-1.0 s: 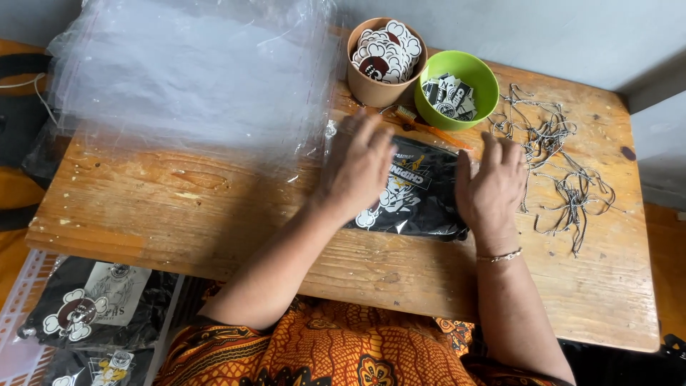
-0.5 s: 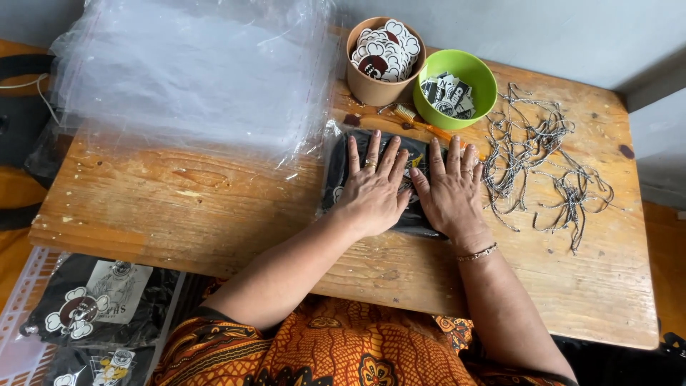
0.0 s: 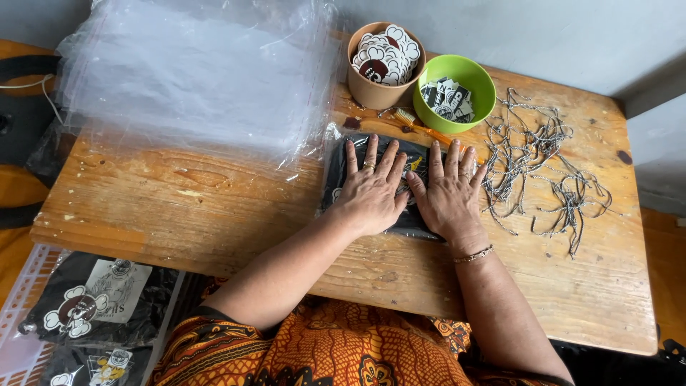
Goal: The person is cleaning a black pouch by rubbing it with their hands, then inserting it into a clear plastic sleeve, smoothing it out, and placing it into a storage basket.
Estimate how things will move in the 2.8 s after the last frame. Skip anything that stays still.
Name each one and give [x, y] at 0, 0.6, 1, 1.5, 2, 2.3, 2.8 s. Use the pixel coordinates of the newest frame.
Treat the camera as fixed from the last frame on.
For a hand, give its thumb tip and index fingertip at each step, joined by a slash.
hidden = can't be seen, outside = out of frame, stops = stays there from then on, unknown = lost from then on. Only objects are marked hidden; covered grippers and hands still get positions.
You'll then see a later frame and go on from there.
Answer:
black pouch in clear plastic sleeve: [397, 184] [397, 184] [396, 184] [395, 184] [394, 188] [390, 197] [397, 195]
left hand: [407, 193]/[401, 156] [408, 192]/[401, 157] [408, 193]/[401, 157] [406, 193]/[401, 156] [407, 196]/[401, 161] [410, 191]/[400, 171] [393, 147]/[383, 131]
right hand: [406, 170]/[435, 143] [407, 171]/[436, 144] [407, 179]/[435, 144] [406, 182]/[434, 144] [413, 177]/[443, 149] [413, 187]/[440, 162] [427, 184]/[454, 167]

